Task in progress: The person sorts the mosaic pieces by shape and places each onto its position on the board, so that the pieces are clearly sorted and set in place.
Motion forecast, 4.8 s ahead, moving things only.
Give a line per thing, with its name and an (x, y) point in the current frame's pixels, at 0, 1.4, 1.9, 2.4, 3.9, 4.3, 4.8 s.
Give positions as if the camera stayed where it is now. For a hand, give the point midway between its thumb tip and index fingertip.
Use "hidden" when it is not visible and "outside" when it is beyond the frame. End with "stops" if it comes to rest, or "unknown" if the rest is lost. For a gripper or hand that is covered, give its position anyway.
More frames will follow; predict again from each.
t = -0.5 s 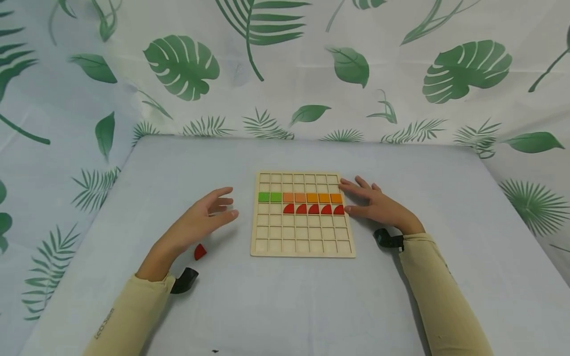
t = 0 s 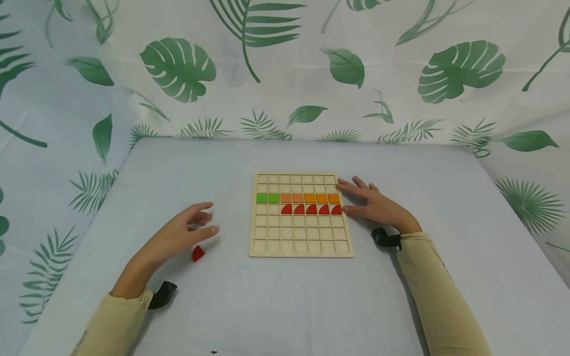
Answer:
red quarter-circle mosaic piece: (198, 253) (192, 242) (193, 237) (202, 226) (233, 193) (243, 190) (253, 184)
left hand: (227, 216) (206, 244) (208, 241) (214, 224) (242, 193) (252, 190) (261, 184)

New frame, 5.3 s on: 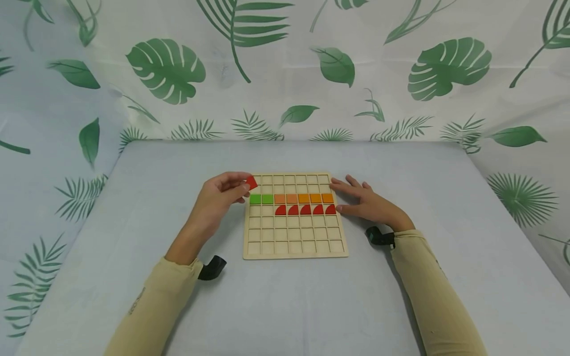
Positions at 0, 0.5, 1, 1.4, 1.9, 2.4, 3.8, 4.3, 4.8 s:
red quarter-circle mosaic piece: (251, 183) (258, 180) (262, 187) (264, 191) (266, 197) (267, 202) (268, 208) (269, 209) hidden
left hand: (260, 181) (266, 179) (270, 185) (272, 190) (274, 195) (274, 200) (275, 206) (277, 208) unknown

